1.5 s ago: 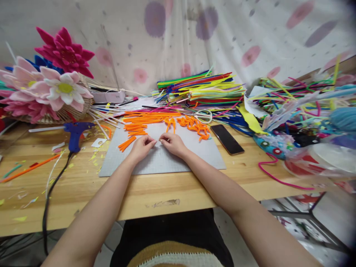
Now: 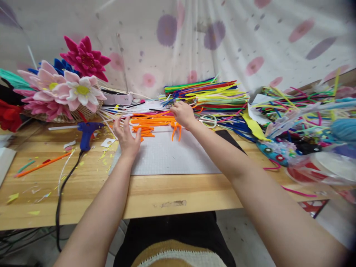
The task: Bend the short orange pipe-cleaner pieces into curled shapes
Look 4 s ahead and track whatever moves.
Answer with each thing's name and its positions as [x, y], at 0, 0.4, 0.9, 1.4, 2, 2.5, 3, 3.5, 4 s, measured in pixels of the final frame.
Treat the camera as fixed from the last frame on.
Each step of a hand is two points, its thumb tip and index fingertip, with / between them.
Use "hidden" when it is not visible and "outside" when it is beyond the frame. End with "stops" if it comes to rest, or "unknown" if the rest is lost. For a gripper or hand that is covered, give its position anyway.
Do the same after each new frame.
long orange pipe cleaner: [156, 116] [162, 123] [163, 126] [168, 125] [167, 127] [167, 126] [170, 131] [173, 131] [173, 128]
left hand: [141, 130]/[132, 119] [153, 135]/[155, 134] [161, 136]/[163, 137] [165, 142]/[168, 142] [167, 147]/[170, 148] [170, 149]/[171, 146] [166, 153]/[167, 153] stops
right hand: [173, 111]/[170, 113] [177, 118]/[172, 117] [168, 127]/[168, 128] [173, 127]/[175, 129] [170, 131]/[173, 131] [170, 132]/[173, 132] [173, 131]/[173, 132] [174, 127]/[176, 131] [175, 128]/[169, 128]

